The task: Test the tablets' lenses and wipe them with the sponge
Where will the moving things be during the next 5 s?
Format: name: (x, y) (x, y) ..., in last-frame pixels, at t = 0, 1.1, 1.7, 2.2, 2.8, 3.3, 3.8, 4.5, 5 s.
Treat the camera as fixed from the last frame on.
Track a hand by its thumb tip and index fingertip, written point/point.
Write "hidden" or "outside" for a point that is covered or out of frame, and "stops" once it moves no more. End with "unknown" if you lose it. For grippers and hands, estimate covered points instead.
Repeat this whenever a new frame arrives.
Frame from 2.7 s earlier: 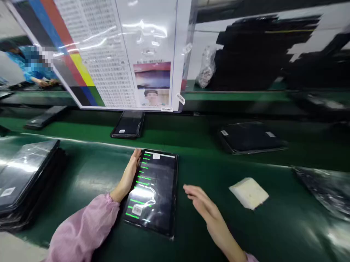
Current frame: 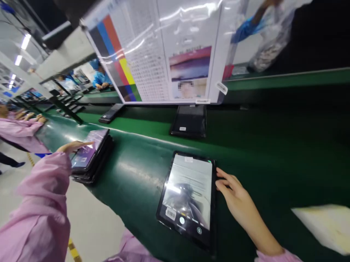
white sponge: (327, 227) (244, 205) (193, 187) (201, 189) (196, 190) (236, 198) (270, 210) (275, 212) (240, 199)
black tablet with one barcode label: (187, 195) (187, 195) (187, 195) (187, 195) (187, 195) (187, 195) (188, 191) (188, 131) (190, 133)
black tablet with two bottom labels: (89, 151) (100, 164) (134, 178) (134, 178) (134, 178) (134, 178) (134, 178) (134, 178) (130, 190)
left hand: (94, 140)/(89, 147) (105, 161)/(102, 161) (129, 180)/(126, 162) (167, 231)/(174, 213) (164, 240)/(171, 226) (169, 193)/(177, 181) (189, 245)/(213, 247) (173, 139)/(176, 129) (111, 199)/(113, 179)
right hand: (217, 178)/(215, 169) (232, 201)/(254, 200) (194, 193)/(204, 183) (197, 195)/(206, 190) (192, 191)/(204, 193) (233, 196)/(252, 193) (266, 204)/(294, 199) (259, 202)/(259, 198) (243, 204)/(236, 193)

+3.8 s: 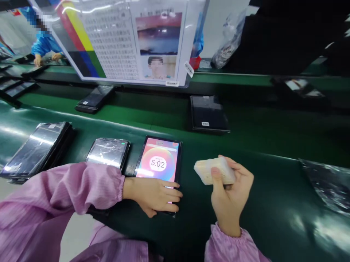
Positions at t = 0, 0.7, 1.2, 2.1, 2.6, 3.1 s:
white sponge: (214, 172) (213, 170) (197, 168) (151, 156) (152, 157) (238, 166)
black tablet with one barcode label: (159, 169) (160, 114) stops
black tablet with two bottom labels: (107, 159) (107, 159) (100, 178) (130, 165) (129, 165) (130, 169)
left hand: (157, 211)/(175, 207) (145, 123)/(149, 113) (76, 190)/(76, 170) (123, 187)/(101, 164) (105, 175)/(99, 156) (140, 147)/(147, 143)
right hand: (212, 169)/(228, 162) (208, 168)/(209, 165) (198, 172)/(194, 164) (149, 162)/(150, 157) (149, 165)/(148, 160) (225, 172)/(223, 167)

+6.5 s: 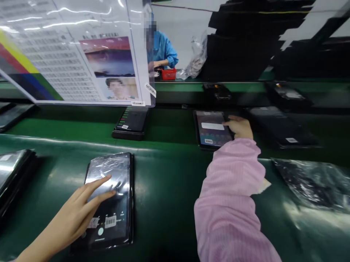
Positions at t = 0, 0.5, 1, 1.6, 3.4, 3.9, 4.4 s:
black tablet with two bottom labels: (108, 200) (108, 200) (108, 200) (97, 153) (100, 124) (92, 124) (91, 116)
black tablet with one barcode label: (131, 122) (131, 122) (131, 122) (150, 120) (172, 182) (168, 176) (169, 175)
left hand: (96, 202)/(113, 193) (95, 201)/(109, 193) (109, 210)/(116, 194) (111, 179)/(117, 180) unknown

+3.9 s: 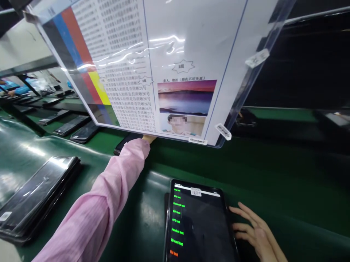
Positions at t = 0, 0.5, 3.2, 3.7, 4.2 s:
black tablet with two bottom labels: (126, 143) (247, 208) stops
black tablet with one barcode label: (200, 224) (201, 224) hidden outside outside
black tablet in plastic sleeve: (85, 132) (85, 132) (104, 128) (106, 151) (104, 218)
left hand: (165, 128)/(161, 123) (156, 161)/(159, 157) (103, 132)/(105, 133) (100, 168)/(99, 167) outside
right hand: (256, 218)/(240, 205) (227, 207)/(223, 196) unknown

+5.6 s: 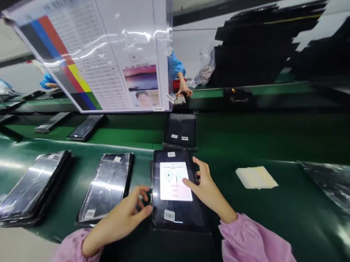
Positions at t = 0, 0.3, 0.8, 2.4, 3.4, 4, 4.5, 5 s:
white sponge: (256, 178) (256, 178) (256, 178) (256, 178) (256, 178) (256, 178) (250, 179) (223, 171)
black tablet with one barcode label: (176, 189) (176, 188) (175, 183) (104, 133) hidden (174, 189) (180, 196) (184, 188)
left hand: (150, 203)/(149, 189) (155, 217)/(150, 192) (156, 222)/(151, 190) (104, 205)/(50, 178) (125, 158)/(123, 146) (130, 158)/(124, 138) (153, 203)/(142, 177) (171, 208)/(153, 175)
right hand: (184, 177)/(192, 158) (181, 178)/(191, 158) (186, 162)/(192, 149) (147, 139)/(132, 124) unknown

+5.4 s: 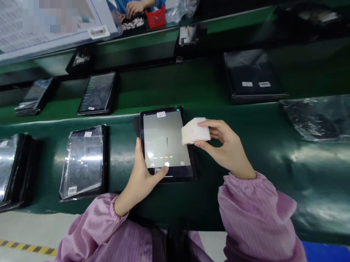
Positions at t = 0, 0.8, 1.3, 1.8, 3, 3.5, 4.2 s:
white sponge: (196, 132) (235, 123) (231, 133) (237, 135) stops
black tablet in plastic sleeve: (84, 162) (84, 162) (84, 162) (84, 162) (84, 162) (89, 154) (82, 155)
left hand: (163, 166)/(136, 138) (159, 132)/(164, 118) (181, 121)/(185, 120) (127, 160)/(128, 143) (125, 170)/(125, 153) (87, 156)/(61, 142) (76, 177)/(58, 163)
right hand: (194, 140)/(198, 125) (219, 125)/(226, 114) (226, 122)/(221, 121) (168, 146)/(161, 142) (190, 132)/(188, 129) (106, 158)/(107, 145) (92, 149)/(106, 137)

